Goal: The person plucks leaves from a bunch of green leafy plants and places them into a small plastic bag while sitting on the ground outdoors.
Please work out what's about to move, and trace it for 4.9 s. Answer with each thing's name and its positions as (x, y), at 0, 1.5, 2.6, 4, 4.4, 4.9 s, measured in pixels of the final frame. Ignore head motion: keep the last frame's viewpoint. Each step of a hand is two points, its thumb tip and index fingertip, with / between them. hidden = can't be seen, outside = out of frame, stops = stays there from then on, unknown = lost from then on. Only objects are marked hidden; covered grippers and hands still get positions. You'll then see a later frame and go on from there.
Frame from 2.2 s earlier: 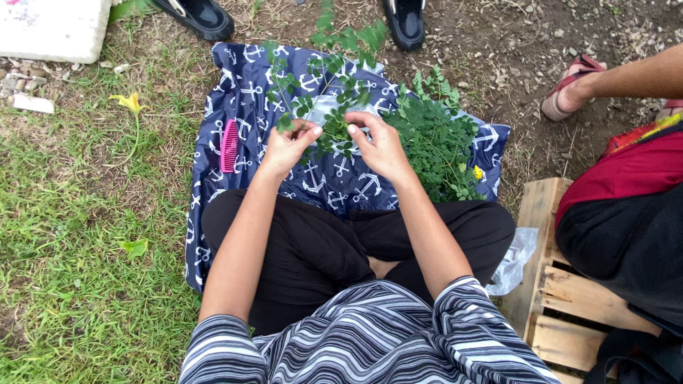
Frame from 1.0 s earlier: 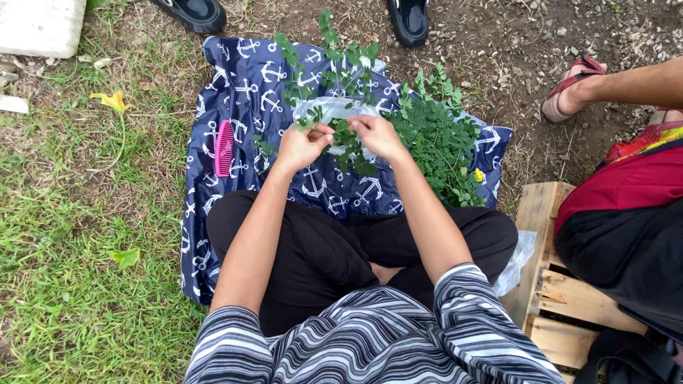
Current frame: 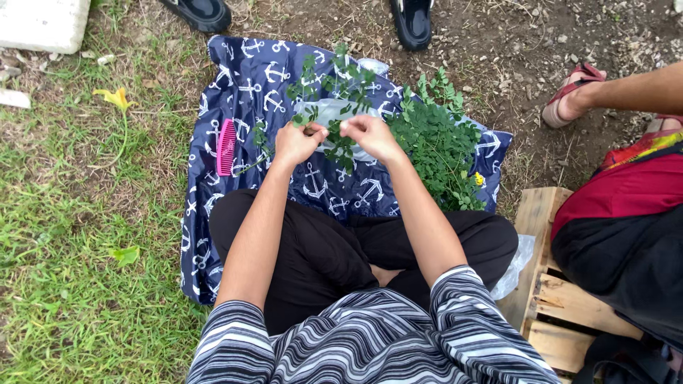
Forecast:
leafy green branch: (329, 98) (338, 102) (304, 79) (299, 84) (295, 79) (296, 84)
left hand: (326, 132)/(321, 131) (331, 133)/(325, 130) (307, 111)/(304, 104) (325, 112)/(314, 100) (316, 104)/(303, 95) (325, 110)/(313, 96)
right hand: (345, 127)/(344, 131) (346, 116)/(351, 122) (327, 117)/(330, 109) (344, 116)/(343, 108) (361, 111)/(361, 109) (335, 120)/(338, 107)

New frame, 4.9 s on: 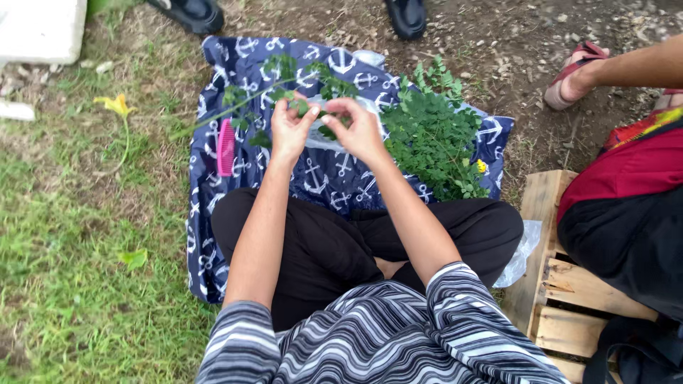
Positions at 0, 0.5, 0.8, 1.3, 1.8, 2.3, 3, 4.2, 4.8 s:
leafy green branch: (283, 85) (286, 78) (285, 83) (298, 78) (287, 89) (371, 97) (403, 98) (492, 96) (413, 121)
left hand: (315, 109)/(302, 96) (305, 101)/(291, 92) (311, 106)/(296, 95) (315, 109)/(302, 99) (317, 119)/(309, 104) (357, 102)/(361, 106) (354, 117)/(359, 119) (428, 117)/(425, 115) (358, 108)/(360, 107)
right hand: (324, 119)/(327, 106) (345, 110)/(343, 105) (346, 120)/(347, 103) (331, 115)/(338, 104) (352, 110)/(355, 87) (368, 94)/(371, 91) (435, 118)/(436, 116) (448, 117)/(448, 106) (438, 111)/(437, 103)

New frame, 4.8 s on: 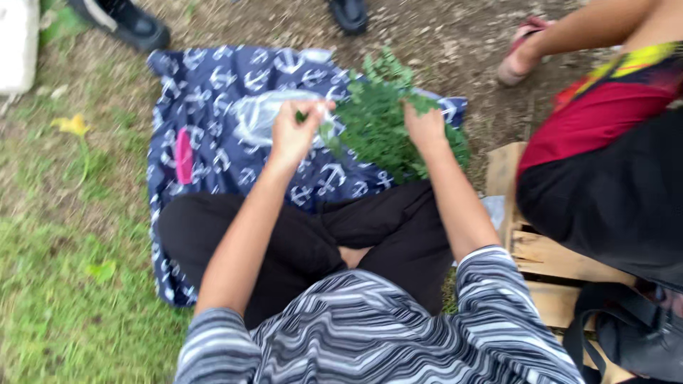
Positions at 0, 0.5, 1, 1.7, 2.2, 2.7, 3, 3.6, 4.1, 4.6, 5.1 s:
leafy green branch: (384, 119) (403, 130) hidden hidden hidden hidden hidden hidden hidden hidden hidden
small leafy sprig: (327, 133) (300, 122) (299, 127) (291, 149) (288, 146) (278, 148) (308, 147) (306, 125) (305, 117) (294, 129) (301, 144)
left hand: (323, 107)/(325, 106) (286, 111)/(288, 114) (287, 117)/(284, 115) (276, 117)/(273, 119) (277, 118)/(273, 119) (262, 117)/(259, 119) (278, 115)/(276, 117) (298, 107)/(290, 103) (298, 111)/(296, 98) (279, 105)/(277, 104) (294, 123)/(291, 122)
right hand: (407, 108)/(406, 101) (308, 136)/(322, 110) (299, 111)/(297, 101) (317, 115)/(315, 111) (303, 103)/(304, 104) (323, 104)/(324, 101) (321, 115)/(320, 107) (307, 116)/(308, 111) (308, 102)/(310, 98) (315, 104)/(317, 99) (314, 97)/(315, 94)

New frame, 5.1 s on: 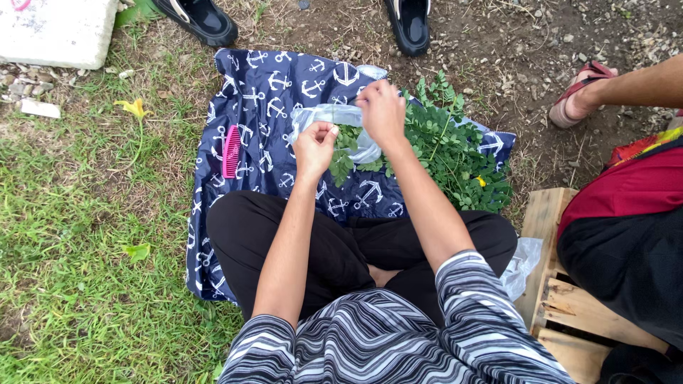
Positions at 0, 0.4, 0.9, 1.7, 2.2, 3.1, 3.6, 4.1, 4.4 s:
small leafy sprig: (339, 151) (339, 143) (334, 140) (341, 144) (328, 137) (329, 134) (332, 131) (325, 130) (334, 136)
left hand: (335, 130)/(333, 129) (329, 119)/(325, 119) (320, 111)/(318, 112) (330, 115)/(328, 116) (316, 112)/(315, 110) (320, 119)/(319, 118) (325, 114)/(325, 112) (293, 106)/(294, 105) (310, 109)/(311, 108)
right hand: (358, 107)/(360, 104) (350, 124)/(351, 116) (359, 135)/(362, 125) (344, 130)/(347, 123) (362, 134)/(358, 129) (341, 127)/(346, 114) (335, 130)/(337, 117) (355, 131)/(351, 121) (336, 122)/(335, 119)

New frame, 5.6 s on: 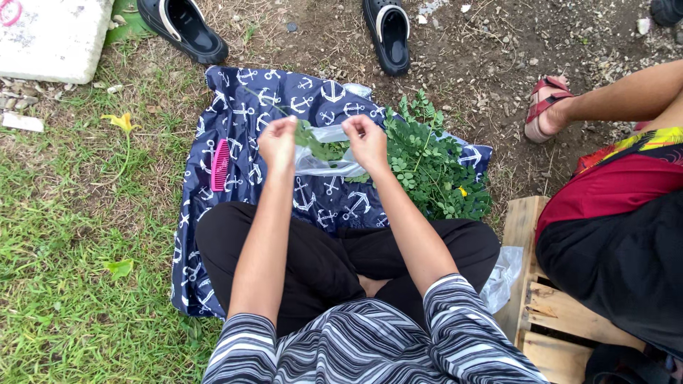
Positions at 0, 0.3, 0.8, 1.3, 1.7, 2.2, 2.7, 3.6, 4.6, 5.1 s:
small leafy sprig: (304, 134) (312, 139) (312, 164) (327, 162) (341, 174) (359, 167) (350, 161) (355, 144) (353, 161) (359, 161)
small clear plastic bag with leaves: (327, 150) (327, 150) (332, 156) (350, 171) (363, 168) (364, 179) stops
left hand: (293, 120)/(291, 124) (304, 131)/(302, 129) (308, 142)/(302, 140) (321, 152)/(318, 150) (338, 151)/(335, 148) (363, 150)/(361, 148) (354, 146)/(350, 144) (361, 139)/(354, 143) (354, 149)/(353, 150) (355, 151)/(356, 151)
right hand: (344, 126)/(345, 126) (348, 136)/(344, 139) (344, 186)/(348, 156) (369, 186)/(377, 170) (375, 196)/(371, 159) (372, 155)/(374, 153) (370, 167)/(370, 158) (363, 154)/(371, 146) (375, 157)/(378, 144) (368, 161)/(369, 160)

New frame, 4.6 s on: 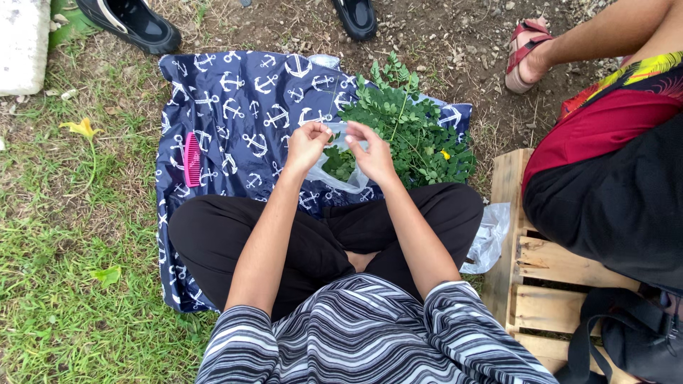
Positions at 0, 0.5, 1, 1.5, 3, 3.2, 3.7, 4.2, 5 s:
small leafy sprig: (329, 144) (335, 143) (332, 133) (326, 125) (330, 130) (332, 135) (329, 138) (333, 132) (324, 125)
left hand: (328, 132)/(328, 133) (329, 133)/(330, 134) (330, 133)/(330, 129) (318, 119)/(318, 119) (329, 129)/(328, 131) (330, 130)/(328, 132) (321, 129)/(318, 133) (330, 127)/(327, 129) (321, 123)/(318, 125)
right hand: (350, 138)/(352, 124) (344, 143)/(345, 141) (336, 137)/(340, 133) (342, 143)/(344, 129) (338, 135)/(339, 130) (338, 136)/(339, 132) (350, 144)/(353, 144) (332, 141)/(340, 132) (341, 136)/(340, 128)

